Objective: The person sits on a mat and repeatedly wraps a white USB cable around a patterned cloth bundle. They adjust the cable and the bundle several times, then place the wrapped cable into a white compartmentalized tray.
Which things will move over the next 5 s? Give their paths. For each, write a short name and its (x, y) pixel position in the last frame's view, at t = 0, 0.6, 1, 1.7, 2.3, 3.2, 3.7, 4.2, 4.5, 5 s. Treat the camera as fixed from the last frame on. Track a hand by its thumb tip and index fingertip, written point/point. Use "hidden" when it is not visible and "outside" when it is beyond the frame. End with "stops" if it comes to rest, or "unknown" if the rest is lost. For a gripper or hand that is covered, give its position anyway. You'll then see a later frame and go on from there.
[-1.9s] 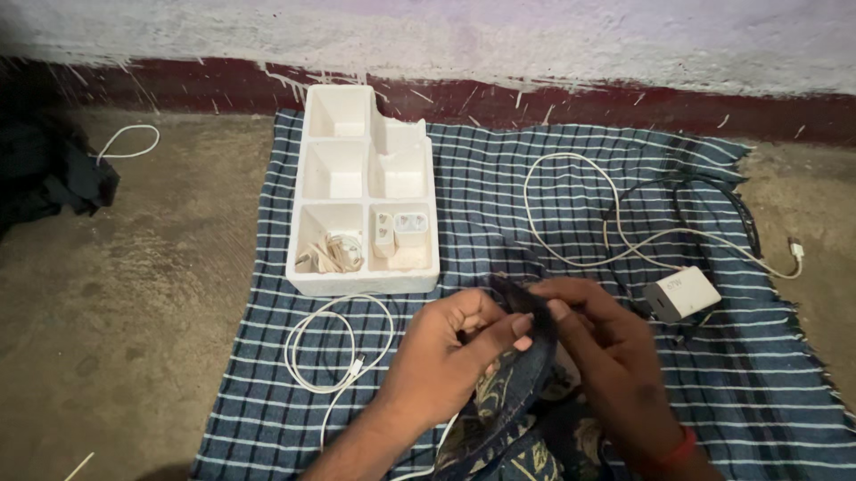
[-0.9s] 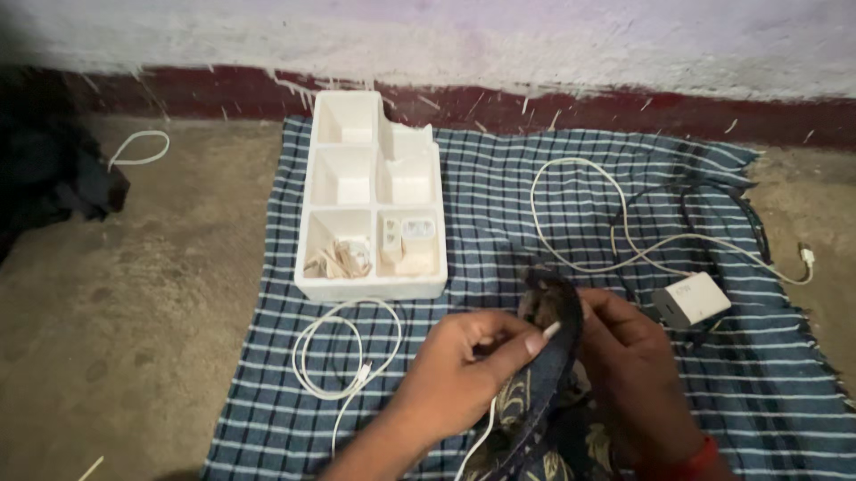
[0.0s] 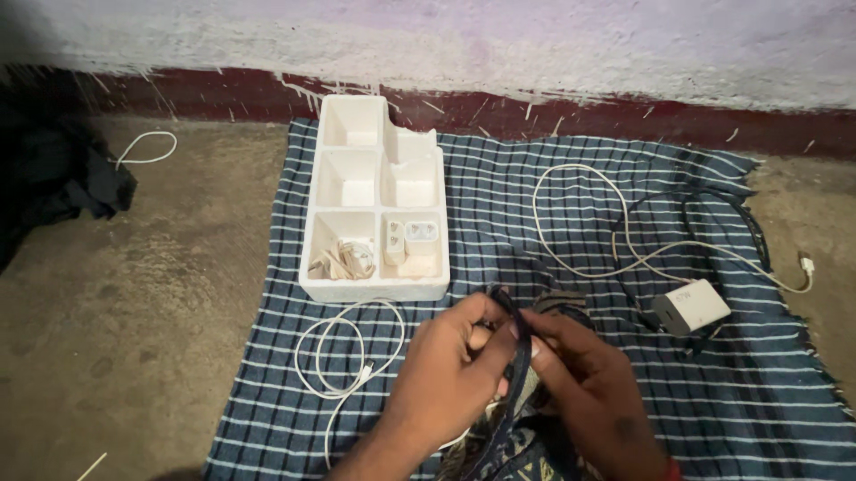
dark blue and beige patterned cloth: (519, 414) (508, 419) (509, 422) (521, 420) (534, 415) (537, 422) (535, 430) (543, 429) stops
white USB cable: (350, 371) (345, 372) (341, 373) (338, 359) (463, 374) (408, 402) (378, 435) (410, 345) (405, 450) (377, 389)
left hand: (514, 332)/(513, 337) (504, 317)/(478, 348) (505, 308)/(482, 338) (514, 311)/(488, 338) (468, 284)/(444, 342) (506, 309)/(464, 355) (489, 325)/(446, 366) (445, 285)/(412, 326) (512, 329)/(483, 364) (459, 267)/(434, 306)
right hand: (528, 345)/(517, 318) (519, 342)/(513, 327) (509, 350)/(510, 335) (527, 356)/(520, 336) (527, 354)/(511, 353) (538, 349)/(518, 351) (529, 360)/(510, 359) (540, 351)/(521, 353) (531, 349)/(507, 347) (536, 343)/(518, 348)

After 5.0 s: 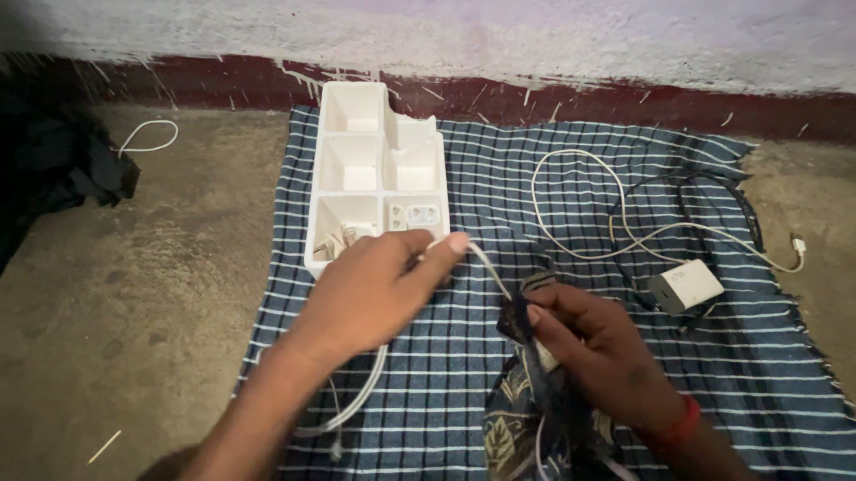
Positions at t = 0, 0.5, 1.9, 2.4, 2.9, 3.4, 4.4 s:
dark blue and beige patterned cloth: (542, 401) (534, 397) (539, 394) (547, 399) (529, 396) (531, 390) (527, 383)
white USB cable: (380, 358) (429, 420) (402, 406) (397, 374) (408, 405) stops
left hand: (458, 240)/(434, 280) (518, 310)/(479, 342) (496, 294)/(467, 333) (452, 268)/(433, 299) (495, 276)/(462, 326) (507, 295)/(474, 345) (509, 287)/(495, 326)
right hand: (533, 316)/(515, 321) (526, 311)/(509, 320) (525, 318)/(515, 312) (545, 308)/(528, 307) (525, 314)/(505, 316) (529, 322)/(516, 322) (553, 301)/(529, 285)

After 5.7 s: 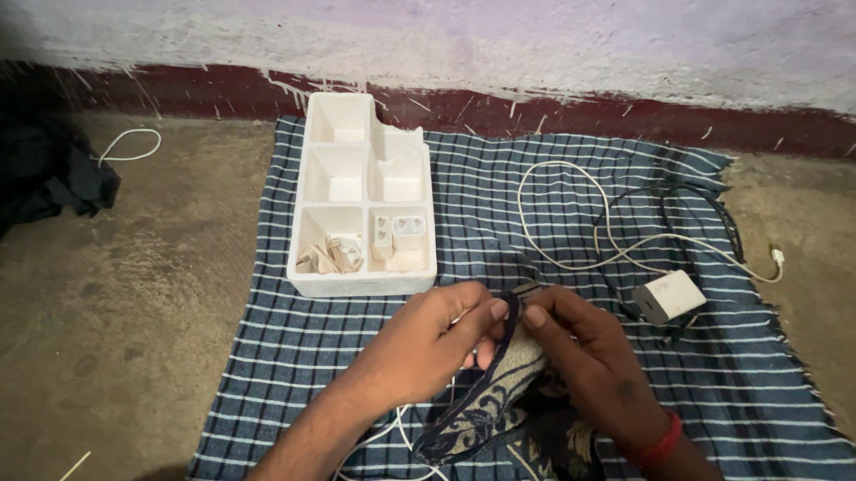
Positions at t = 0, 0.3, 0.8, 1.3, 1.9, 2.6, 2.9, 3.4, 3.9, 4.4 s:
dark blue and beige patterned cloth: (512, 397) (514, 396) (515, 395) (518, 389) (515, 377) (500, 386) (503, 387) (510, 389) (515, 396) (518, 402)
white USB cable: (399, 425) (401, 426) (400, 425) (399, 425) (408, 423) (414, 399) (430, 406) (422, 410) (426, 386) (437, 400)
left hand: (501, 306)/(495, 344) (502, 316)/(495, 339) (501, 328)/(501, 348) (495, 305)/(493, 341) (505, 307)/(507, 334) (497, 301)/(494, 283) (488, 305)/(488, 284) (496, 296)/(497, 305) (477, 259)/(462, 300) (476, 286)/(454, 320)
right hand: (534, 317)/(515, 326) (539, 312)/(518, 309) (534, 311)/(520, 299) (543, 294)/(533, 299) (557, 278)/(535, 280) (518, 298)/(488, 313) (511, 304)/(480, 302) (510, 314)/(495, 323) (498, 313)/(483, 320) (490, 330)/(487, 328)

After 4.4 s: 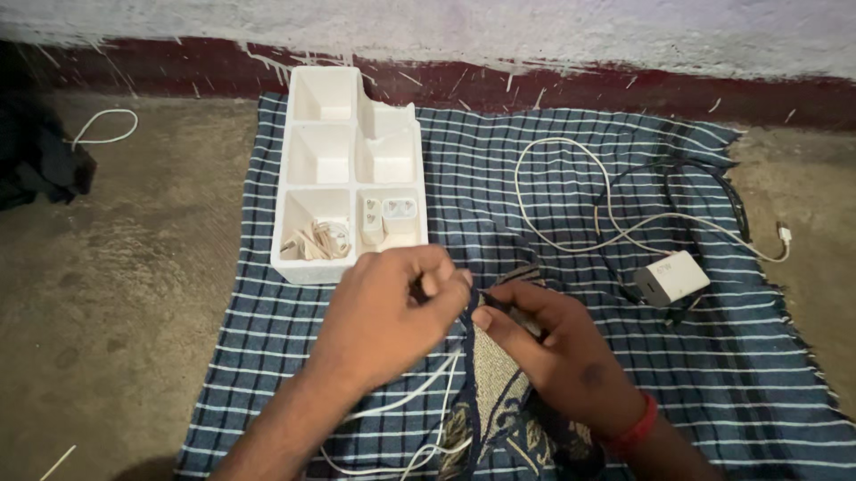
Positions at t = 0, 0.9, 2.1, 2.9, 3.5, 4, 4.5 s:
dark blue and beige patterned cloth: (511, 394) (515, 393) (531, 393) (545, 381) (545, 380) (530, 385) (526, 385)
white USB cable: (425, 394) (435, 381) (434, 365) (455, 354) (386, 352) (406, 363) (412, 348)
left hand: (466, 274)/(443, 310) (479, 272)/(448, 324) (465, 264)/(432, 305) (444, 255)/(415, 294) (394, 241)/(373, 282) (444, 272)/(418, 307) (444, 262)/(420, 306)
right hand: (481, 319)/(478, 317) (486, 323)/(480, 323) (499, 307)/(492, 300) (530, 294)/(518, 289) (532, 287)/(527, 284) (495, 315)/(492, 310) (499, 310)/(495, 295)

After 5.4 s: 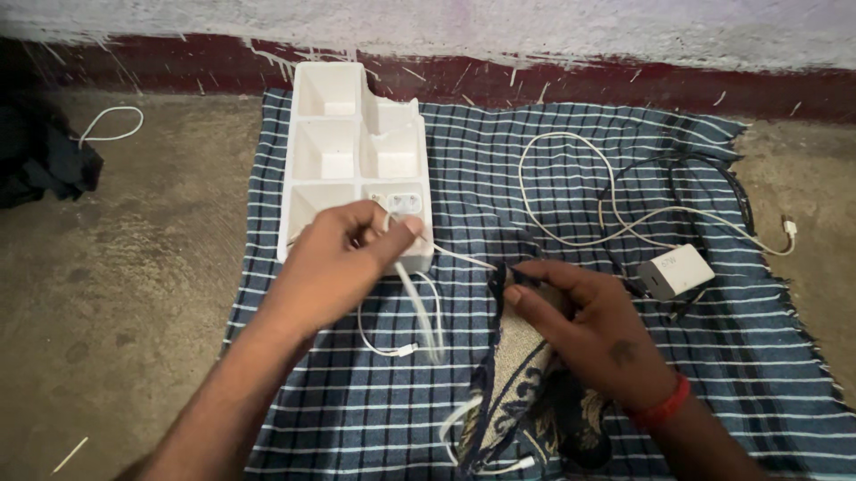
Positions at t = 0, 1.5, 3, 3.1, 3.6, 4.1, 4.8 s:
white USB cable: (417, 314) (399, 316) (420, 354) (414, 357) (398, 333) (405, 368) (411, 339)
left hand: (413, 226)/(386, 259) (368, 186)/(364, 222) (469, 304)/(455, 306) (470, 319)/(451, 312) (408, 294)/(379, 303) (451, 319)/(445, 286) (430, 274)/(415, 280)
right hand: (516, 300)/(512, 280) (553, 288)/(536, 272) (507, 337)/(490, 317) (506, 337)/(491, 317) (533, 327)/(506, 302) (496, 332)/(488, 308) (512, 317)/(501, 320)

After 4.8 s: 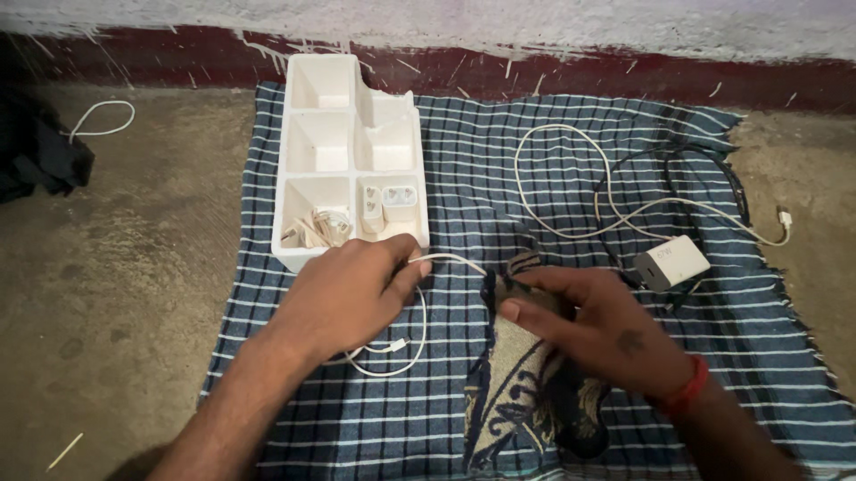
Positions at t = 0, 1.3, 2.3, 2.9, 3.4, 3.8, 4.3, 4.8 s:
dark blue and beige patterned cloth: (532, 374) (554, 354) (634, 340) stops
white USB cable: (408, 334) (411, 327) (440, 333) (488, 315) (459, 306) (469, 315) (470, 315) (460, 332)
left hand: (427, 269)/(411, 275) (381, 355)/(393, 361) (387, 304)/(381, 270) (375, 365)/(388, 322) (402, 353)/(401, 350) (409, 337)/(413, 365) (446, 384)/(482, 373) (428, 346)/(437, 286)
right hand: (510, 311)/(499, 314) (550, 271)/(552, 264) (487, 313)/(472, 325) (617, 242)/(625, 220) (504, 311)/(494, 289) (481, 383)/(452, 368) (494, 367)/(469, 341) (442, 430)/(431, 391)

